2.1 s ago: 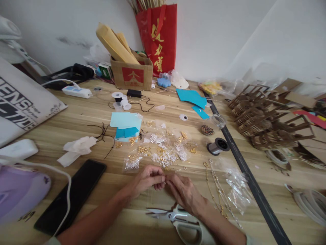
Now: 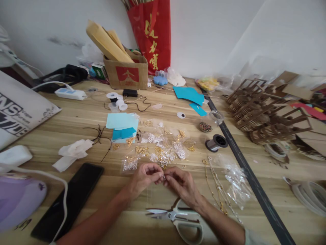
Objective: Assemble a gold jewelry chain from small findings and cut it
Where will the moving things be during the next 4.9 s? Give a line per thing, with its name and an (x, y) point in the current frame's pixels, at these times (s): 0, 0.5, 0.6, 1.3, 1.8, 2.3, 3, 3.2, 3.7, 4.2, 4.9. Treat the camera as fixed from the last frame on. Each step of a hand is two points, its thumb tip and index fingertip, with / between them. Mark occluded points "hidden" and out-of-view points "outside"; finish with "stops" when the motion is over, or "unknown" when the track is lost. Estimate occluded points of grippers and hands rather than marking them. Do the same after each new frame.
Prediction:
right hand: (166, 177)/(163, 180) (166, 177)/(167, 181) (166, 177)/(167, 182) (167, 177)/(168, 182) (166, 177)/(166, 181) (166, 177)/(163, 179) (166, 178)/(164, 182) (167, 177)/(165, 183) (170, 175)/(168, 179) (170, 171)/(169, 175) (168, 175)/(170, 179)

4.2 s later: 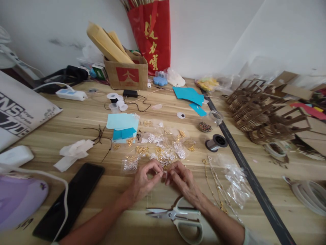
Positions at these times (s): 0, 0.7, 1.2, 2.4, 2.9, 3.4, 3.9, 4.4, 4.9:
left hand: (162, 174)/(160, 178) (163, 171)/(161, 175) (161, 167)/(159, 172) (164, 167)/(161, 171) (164, 168)/(162, 172) (165, 175)/(166, 170) (162, 172)/(159, 172) (158, 167)/(158, 167) (155, 168)/(157, 170)
right hand: (170, 170)/(169, 175) (168, 175)/(169, 179) (168, 174)/(169, 177) (166, 173)/(167, 177) (167, 171)/(169, 177) (169, 171)/(168, 175) (169, 177)/(168, 178) (193, 224)/(179, 213) (187, 224)/(173, 207)

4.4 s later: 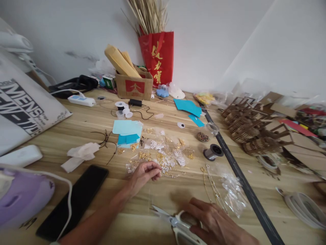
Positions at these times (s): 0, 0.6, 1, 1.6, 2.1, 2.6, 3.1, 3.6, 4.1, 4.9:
scissors with off-white handles: (177, 223) (177, 222) (183, 213) (180, 184) (177, 182) (174, 183) (173, 184) (177, 185) (177, 210) (172, 214)
thin gold beaded chain: (172, 176) (171, 177) (171, 176) (165, 171) (162, 169) (161, 169) (161, 170) (163, 170) (164, 172) (169, 176)
left hand: (161, 171)/(161, 172) (158, 173)/(159, 174) (156, 168)/(158, 168) (161, 170)/(160, 166) (159, 167)/(159, 158) (160, 172)/(162, 160) (161, 172)/(163, 162) (160, 170)/(161, 162) (156, 165)/(156, 166) (159, 172)/(157, 179)
right hand: (193, 228)/(180, 217) (187, 231)/(174, 213) (194, 226)/(185, 216) (179, 196)/(173, 176) (179, 195)/(172, 176) (176, 194)/(169, 177) (175, 193)/(168, 178) (177, 192)/(171, 176) (184, 217)/(173, 209) (185, 190)/(183, 193)

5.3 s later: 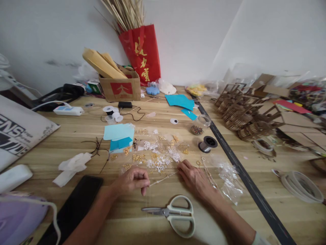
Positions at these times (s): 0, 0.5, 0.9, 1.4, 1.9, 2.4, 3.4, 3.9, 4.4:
left hand: (151, 184)/(146, 189) (146, 191)/(149, 191) (144, 193)/(146, 192) (142, 192)/(144, 193) (140, 192)/(142, 192) (141, 190)/(141, 193) (136, 193)/(137, 198) (139, 190)/(140, 194) (139, 191)/(138, 196)
right hand: (181, 170)/(179, 172) (187, 168)/(186, 169) (186, 167)/(185, 170) (187, 167)/(185, 170) (186, 168)/(184, 169) (186, 168)/(184, 170) (187, 167)/(186, 169) (188, 174)/(185, 174) (186, 216)/(170, 207)

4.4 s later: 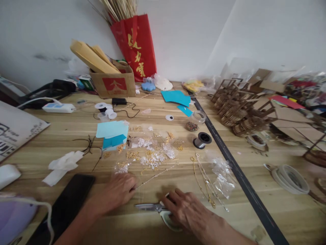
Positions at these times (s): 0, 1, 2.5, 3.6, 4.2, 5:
thin gold beaded chain: (156, 175) (156, 175) (156, 175) (156, 175) (156, 175) (163, 173)
left hand: (132, 188)/(131, 193) (144, 182)/(141, 187) (154, 168)/(147, 178) (155, 165)/(149, 176) (155, 166)/(147, 174) (147, 181)/(146, 183)
right hand: (177, 211)/(162, 203) (182, 219)/(169, 211) (159, 191)/(160, 194) (161, 189)/(159, 192) (161, 190)/(160, 193) (178, 171)/(177, 172)

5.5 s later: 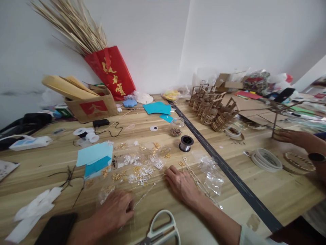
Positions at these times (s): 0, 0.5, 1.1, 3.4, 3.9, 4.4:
thin gold beaded chain: (148, 191) (147, 192) (147, 193) (158, 179) stops
left hand: (130, 210)/(129, 214) (123, 221)/(126, 219) (117, 223)/(120, 227) (158, 184)/(158, 190) (168, 197)/(165, 208) (169, 208)/(170, 213)
right hand: (169, 177)/(167, 178) (170, 176)/(167, 177) (170, 177)/(165, 177) (162, 239)/(162, 239) (172, 241)/(164, 238) (162, 224)/(156, 219)

